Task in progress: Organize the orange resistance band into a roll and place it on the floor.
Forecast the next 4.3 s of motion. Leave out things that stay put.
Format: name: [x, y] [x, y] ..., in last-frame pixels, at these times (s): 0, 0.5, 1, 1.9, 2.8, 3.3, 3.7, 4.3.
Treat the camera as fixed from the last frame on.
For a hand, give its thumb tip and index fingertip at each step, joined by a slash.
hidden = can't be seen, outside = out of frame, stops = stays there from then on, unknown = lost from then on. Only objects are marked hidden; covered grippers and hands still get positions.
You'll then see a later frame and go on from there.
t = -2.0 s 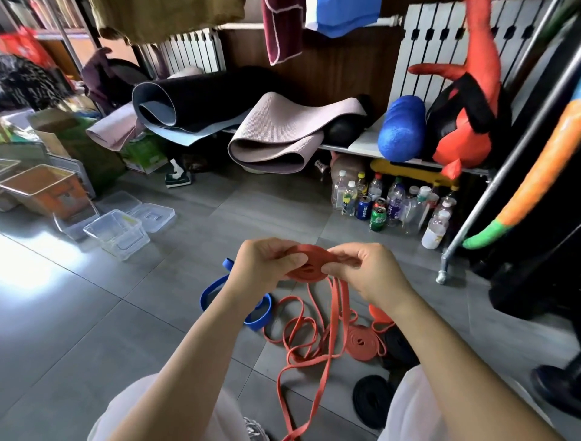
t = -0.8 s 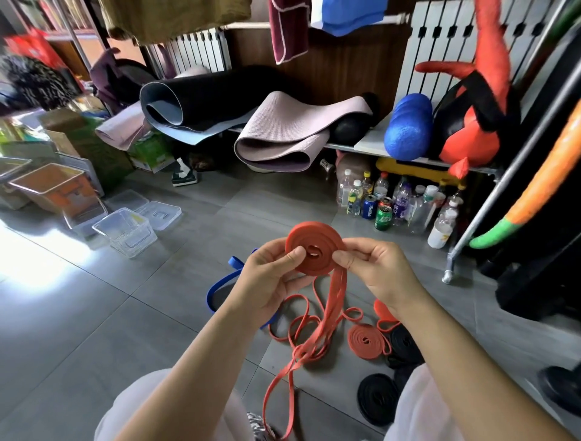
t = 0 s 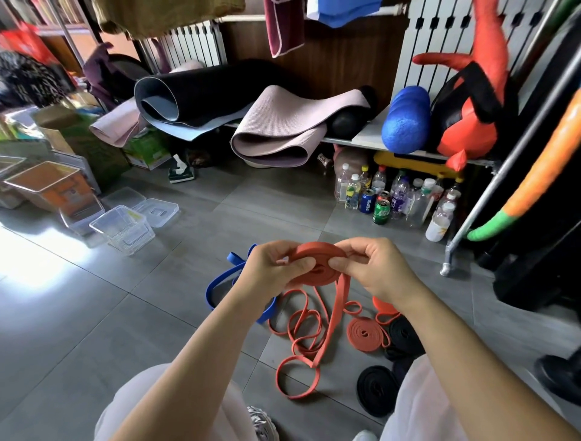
orange resistance band: [318, 264] [317, 253] [319, 277] [289, 225] [328, 305] [346, 334] [348, 324] [370, 339]
left hand: [314, 262]/[313, 253] [299, 252]/[304, 233] [318, 273]/[324, 257] [281, 215]/[289, 200] [321, 297]/[331, 282] [340, 335]/[343, 304] [342, 316]/[344, 298] [364, 324]/[393, 292]
right hand: [326, 263]/[323, 251] [329, 267]/[329, 248] [327, 281]/[321, 268] [341, 274]/[342, 281] [350, 319]/[346, 298] [355, 333]/[351, 325] [376, 345]/[374, 328] [373, 340]/[369, 323]

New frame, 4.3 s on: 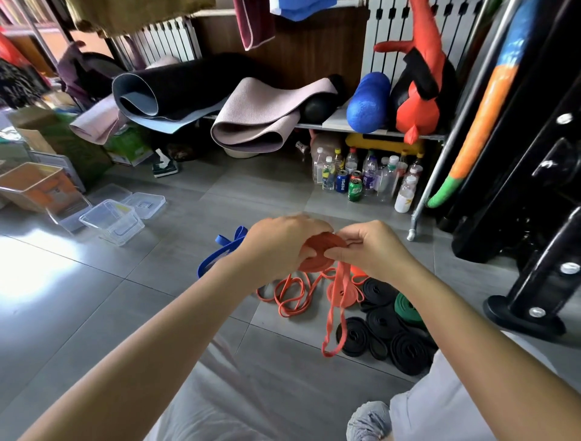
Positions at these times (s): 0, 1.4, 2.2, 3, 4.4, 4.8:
orange resistance band: [321, 253] [293, 195] [257, 185] [250, 204] [317, 240] [317, 229]
left hand: [316, 241]/[336, 218] [297, 186]/[300, 172] [258, 173]/[263, 159] [247, 191]/[249, 182] [302, 232]/[306, 221] [296, 231]/[297, 221]
right hand: [324, 255]/[320, 242] [356, 299]/[357, 289] [341, 299]/[335, 307] [369, 315]/[370, 317] [339, 253]/[336, 224] [336, 239]/[338, 221]

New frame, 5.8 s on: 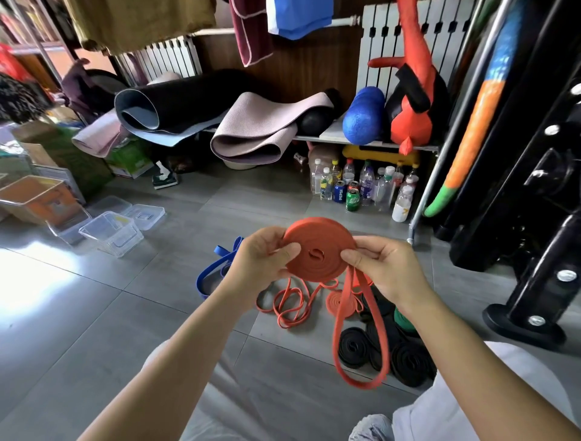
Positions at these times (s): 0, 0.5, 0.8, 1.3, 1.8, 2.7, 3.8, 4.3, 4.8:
orange resistance band: [318, 251] [328, 281] [319, 274] [319, 292] [274, 242] [297, 270] [326, 278] [327, 289] [320, 264]
left hand: [300, 248]/[300, 239] [321, 262]/[346, 227] [302, 262]/[316, 235] [306, 274]/[337, 246] [261, 236]/[280, 199] [285, 256]/[309, 229] [319, 267]/[317, 244] [325, 277]/[329, 262] [301, 254]/[302, 240]
right hand: [341, 255]/[337, 239] [337, 276]/[336, 257] [338, 277]/[338, 260] [327, 278]/[323, 262] [356, 312]/[364, 310] [354, 300]/[353, 287] [345, 278]/[342, 266] [336, 285]/[332, 271] [352, 278]/[352, 267]

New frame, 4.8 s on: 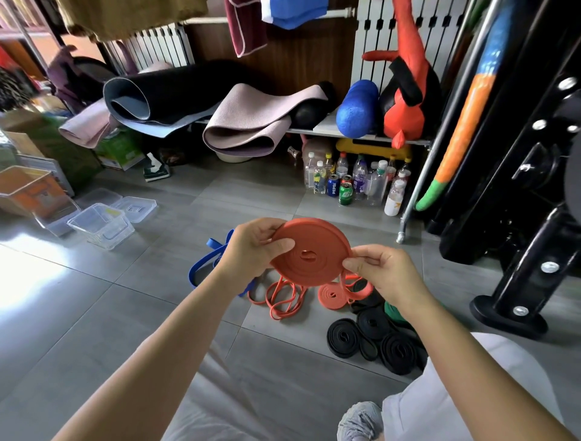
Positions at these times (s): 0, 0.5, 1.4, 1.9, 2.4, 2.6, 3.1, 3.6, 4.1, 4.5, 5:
orange resistance band: [310, 252] [308, 251] [316, 269] [322, 270] [330, 264] [336, 263] [346, 223] [386, 261] [381, 276] stops
orange resistance band: [283, 296] [283, 296] [283, 296] [283, 296] [283, 296] [283, 296] [283, 296] [283, 296] [283, 296] [284, 287] [293, 278]
left hand: [291, 242]/[292, 228] [289, 243]/[290, 228] [308, 245]/[312, 243] [310, 253]/[314, 243] [316, 249]/[321, 242] [322, 247]/[325, 241] [341, 209]/[341, 210] [348, 270]/[348, 268] [352, 275]/[347, 276] [315, 274]/[311, 275] [312, 269]/[310, 269]
right hand: [342, 266]/[342, 255] [338, 256]/[343, 247] [336, 265]/[330, 253] [345, 249]/[352, 243] [336, 263]/[356, 225] [342, 261]/[356, 226] [347, 220]/[360, 199] [381, 256]/[399, 261] [383, 274]/[398, 275] [359, 276]/[367, 264] [341, 274]/[344, 266]

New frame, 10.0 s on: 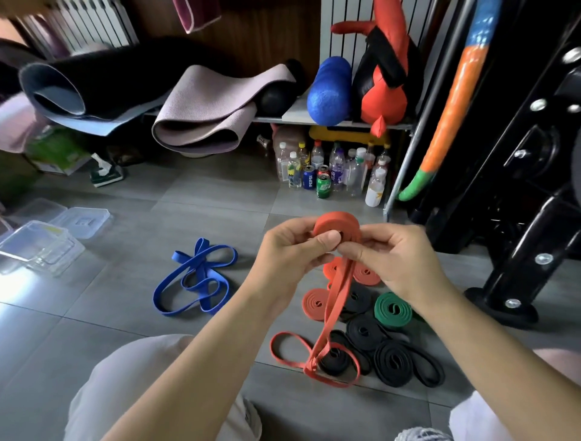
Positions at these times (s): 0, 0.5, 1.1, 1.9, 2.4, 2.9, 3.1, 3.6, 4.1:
orange resistance band: [337, 230] [341, 252] [353, 243] [339, 242] [343, 250] [347, 247] [348, 252] [347, 265] [344, 231]
left hand: [339, 236]/[341, 224] [347, 260]/[351, 248] [351, 251]/[351, 230] [332, 251]/[339, 230] [339, 255]/[341, 228] [334, 249]/[339, 239] [337, 264]/[338, 247] [339, 269]/[346, 244] [334, 236]/[339, 221]
right hand: [339, 249]/[338, 238] [344, 266]/[342, 257] [356, 256]/[356, 243] [346, 267]/[347, 248] [349, 265]/[344, 253] [355, 256]/[355, 242] [356, 257]/[354, 245] [351, 269]/[347, 262] [360, 251]/[358, 235]

